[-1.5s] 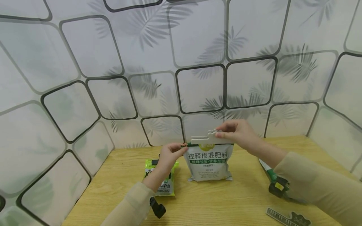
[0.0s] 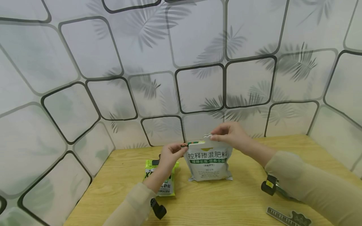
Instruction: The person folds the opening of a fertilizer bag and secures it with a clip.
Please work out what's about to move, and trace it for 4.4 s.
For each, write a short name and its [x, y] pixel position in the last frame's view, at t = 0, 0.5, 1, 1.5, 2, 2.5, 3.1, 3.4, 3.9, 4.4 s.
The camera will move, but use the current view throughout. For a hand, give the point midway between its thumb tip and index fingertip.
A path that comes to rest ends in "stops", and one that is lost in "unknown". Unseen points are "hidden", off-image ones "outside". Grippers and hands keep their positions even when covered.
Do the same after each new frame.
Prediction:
right hand: [211, 137] [210, 136] [207, 136] [206, 137] [207, 139] [207, 140] [207, 140] [209, 140] [217, 141] [221, 144]

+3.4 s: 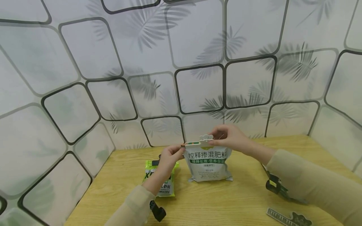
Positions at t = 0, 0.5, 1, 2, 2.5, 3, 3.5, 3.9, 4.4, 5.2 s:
left hand: [186, 147] [186, 148] [186, 148] [186, 149] [188, 151] [187, 151] [189, 155] stops
right hand: [209, 141] [217, 142] [221, 144] [224, 150] [223, 151] [223, 152] [223, 153] stops

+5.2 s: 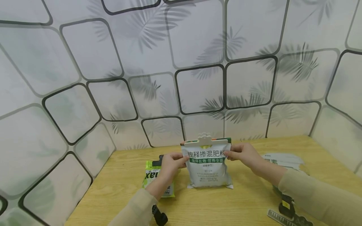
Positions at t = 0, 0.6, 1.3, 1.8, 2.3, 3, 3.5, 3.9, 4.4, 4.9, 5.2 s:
white fertilizer bag with green stripe: [208, 164] [209, 169] [210, 175] stops
white bag clip: [205, 140] [206, 142] [207, 147] [208, 149] [207, 152] stops
left hand: [189, 156] [191, 159] [192, 163] [191, 165] [191, 167] [191, 169] [190, 169] [190, 167] stops
right hand: [224, 155] [226, 157] [224, 161] [223, 164] [224, 166] [223, 166] [223, 165] [223, 165] [225, 165] [226, 164] [227, 163]

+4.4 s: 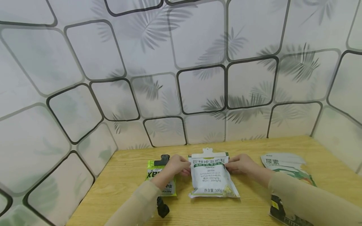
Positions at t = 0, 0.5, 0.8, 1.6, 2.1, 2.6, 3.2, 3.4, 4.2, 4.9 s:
left hand: [191, 165] [190, 164] [190, 164] [192, 162] [201, 163] [207, 162] [217, 163] [220, 163] [230, 164] [240, 166]
right hand: [226, 164] [227, 164] [229, 163] [235, 163] [240, 161] [245, 159] [255, 159] [257, 159] [267, 158] [275, 160]

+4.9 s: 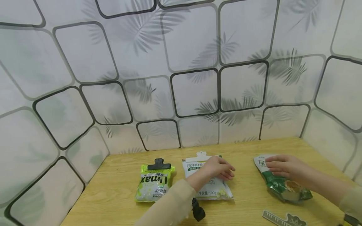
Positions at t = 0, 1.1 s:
left hand: [234, 168] [247, 173]
right hand: [268, 161] [282, 165]

